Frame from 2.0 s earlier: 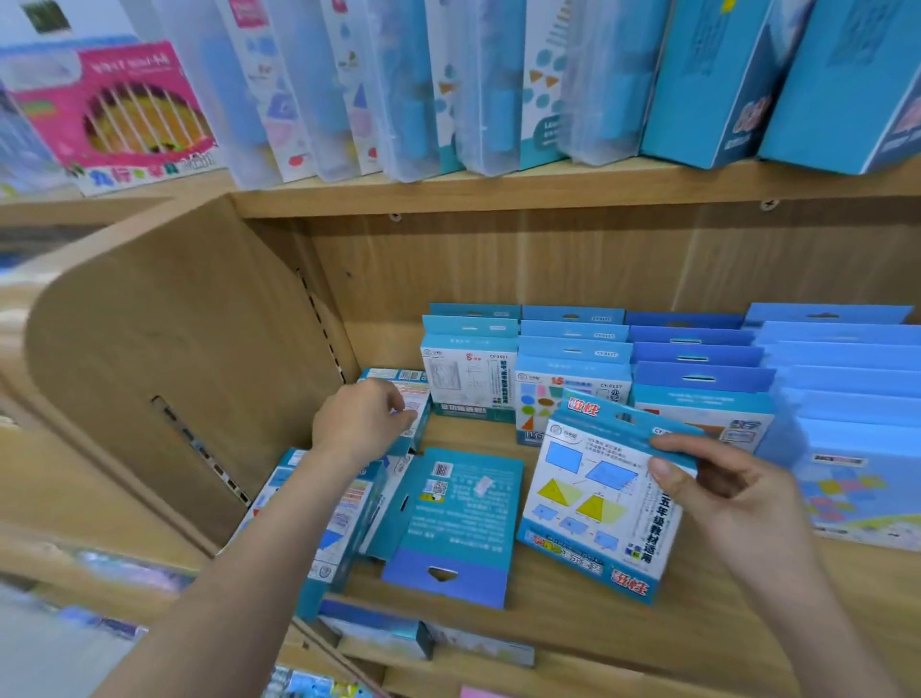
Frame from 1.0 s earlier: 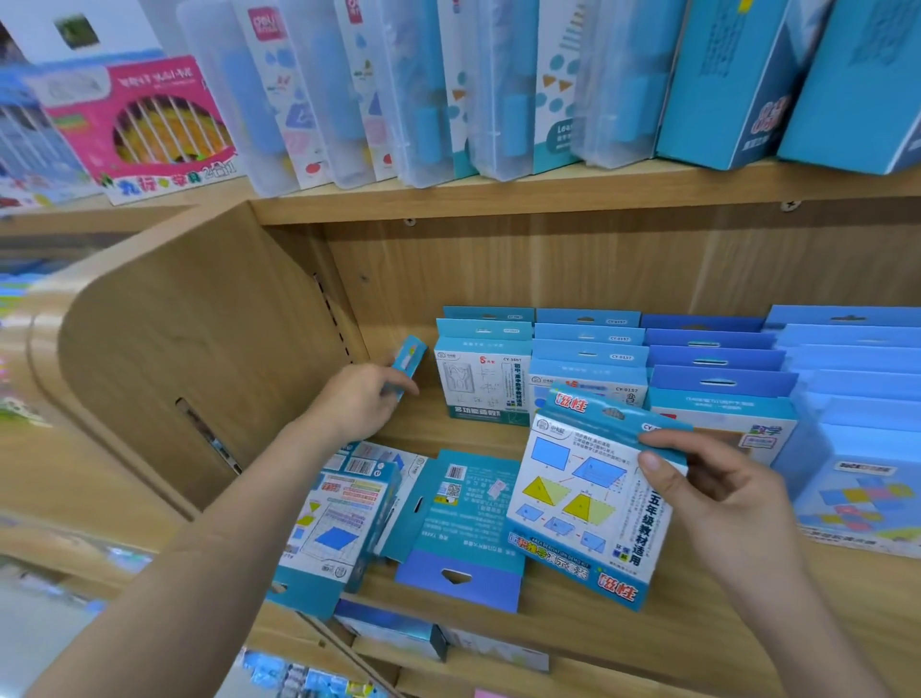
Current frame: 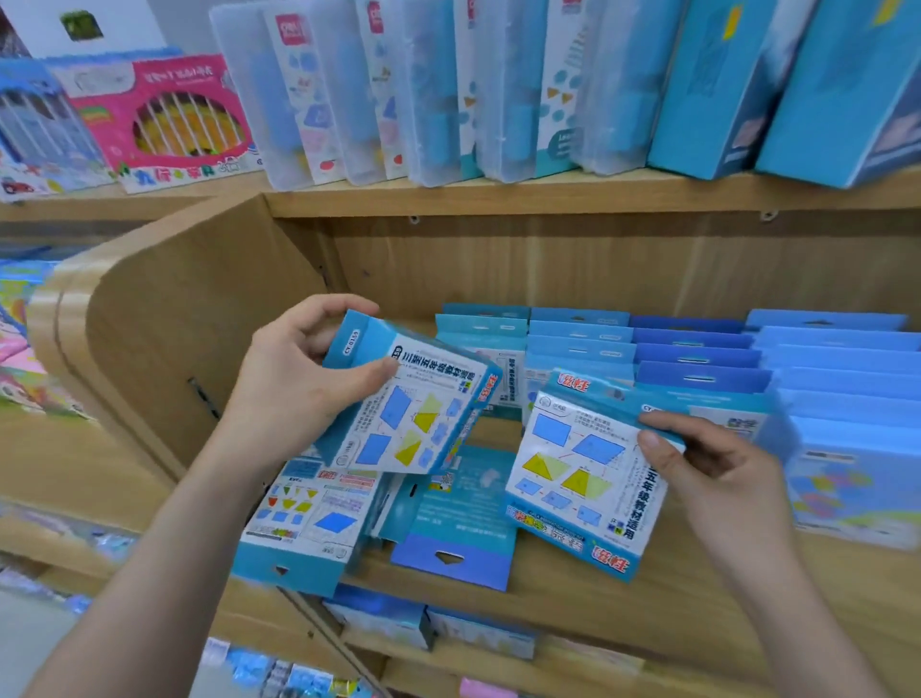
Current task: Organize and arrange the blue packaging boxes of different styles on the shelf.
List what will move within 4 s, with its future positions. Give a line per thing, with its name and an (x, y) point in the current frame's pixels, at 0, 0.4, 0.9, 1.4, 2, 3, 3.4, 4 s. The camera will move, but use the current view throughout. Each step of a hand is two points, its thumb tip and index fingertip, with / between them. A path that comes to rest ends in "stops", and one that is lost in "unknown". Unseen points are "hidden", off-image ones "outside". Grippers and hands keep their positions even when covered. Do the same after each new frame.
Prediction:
teal box with blue and yellow shapes: (590, 475) (737, 478) (820, 411) (490, 306) (386, 328) (402, 313) stops
teal box with blue and yellow shapes: (409, 400) (647, 524) (672, 526) (501, 500) (336, 429) (382, 364) (402, 363) (409, 362)
left hand: (399, 362)/(381, 314) (641, 532)/(682, 467) (660, 520)/(666, 433) (477, 515)/(473, 444) (330, 452)/(324, 396) (364, 362)/(370, 312) (377, 354)/(382, 314) (386, 353)/(403, 321)
right hand: (641, 438)/(644, 420) (789, 453)/(804, 431) (875, 386)/outside (536, 318)/(572, 271) (396, 308)/(399, 266) (452, 335)/(437, 319) (472, 375)/(457, 345) (490, 394)/(466, 359)

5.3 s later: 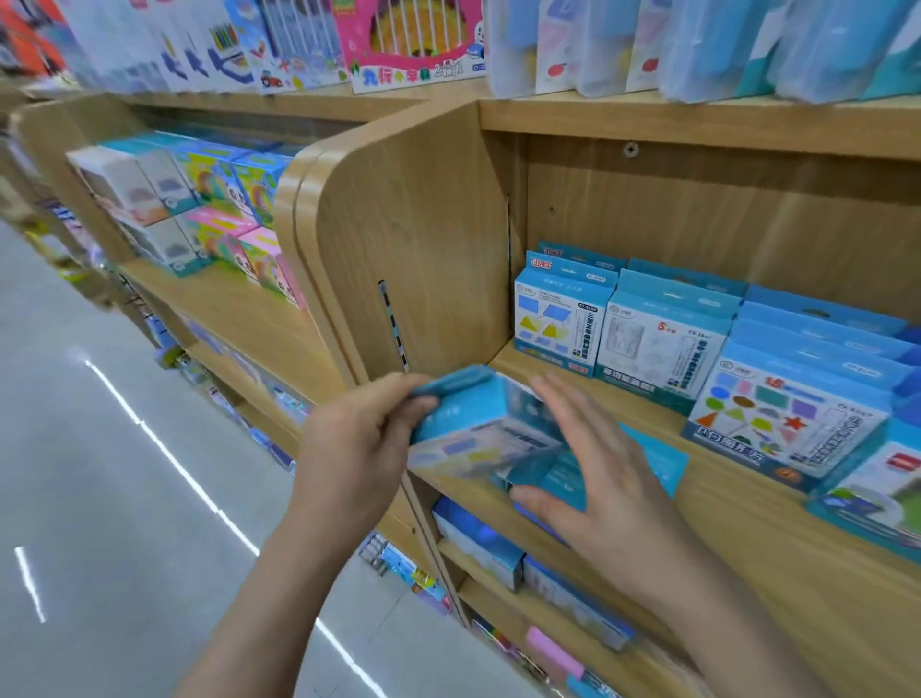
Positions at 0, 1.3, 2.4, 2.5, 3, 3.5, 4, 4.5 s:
teal box with blue and yellow shapes: (479, 425) (580, 380) (541, 329) (548, 330) (563, 333) (559, 332) (561, 335) (557, 340)
left hand: (425, 390)/(442, 385) (461, 393)/(474, 359) (518, 366)/(525, 303) (536, 340)/(543, 271) (553, 327)/(568, 260) (544, 318)/(569, 261) (546, 317)/(572, 261) (545, 328)/(578, 259)
right hand: (506, 488)/(523, 375) (643, 376)/(647, 330) (578, 339)/(582, 302) (580, 343)/(582, 302) (616, 337)/(634, 290) (628, 334)/(634, 289) (621, 305)/(624, 267) (597, 309)/(587, 247)

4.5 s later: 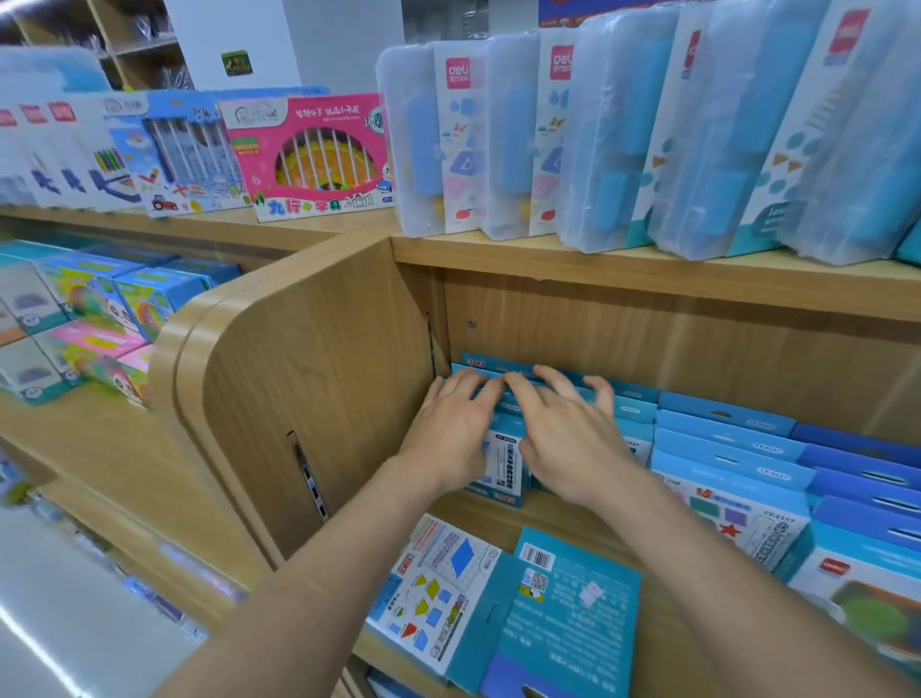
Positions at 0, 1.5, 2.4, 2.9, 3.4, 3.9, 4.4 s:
teal box with blue and yellow shapes: (492, 455) (480, 434) stops
teal box with purple tab and green circle picture: (567, 626) (642, 556) outside (821, 646) (870, 614) (888, 627) (888, 627)
left hand: (478, 445)/(503, 372) outside/(454, 602) outside/(631, 667) (771, 644)/(758, 592) (821, 611)/(791, 587) (784, 688)/(769, 608) (449, 652)/(460, 581)
right hand: (529, 425)/(511, 364) (670, 529)/(673, 563) outside/(836, 696) outside outside outside outside/(797, 692)

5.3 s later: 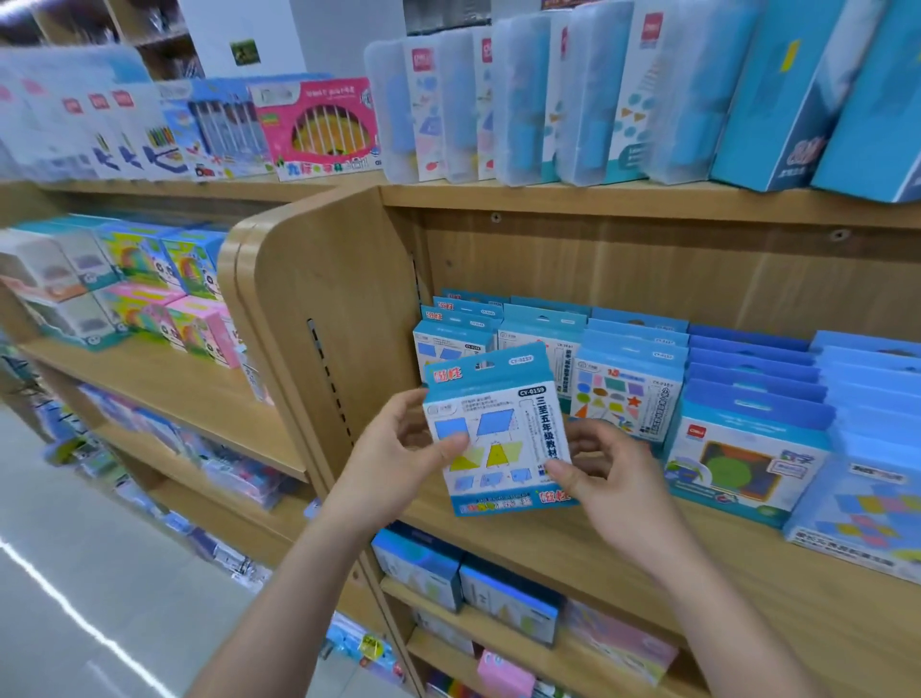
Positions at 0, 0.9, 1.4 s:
teal box with blue and yellow shapes: (497, 432) (447, 370) (450, 370)
left hand: (466, 429)/(445, 394) (442, 382)/(418, 346) (444, 381)/(423, 350)
right hand: (545, 461)/(553, 438) (462, 391)/(479, 352) (470, 387)/(478, 352)

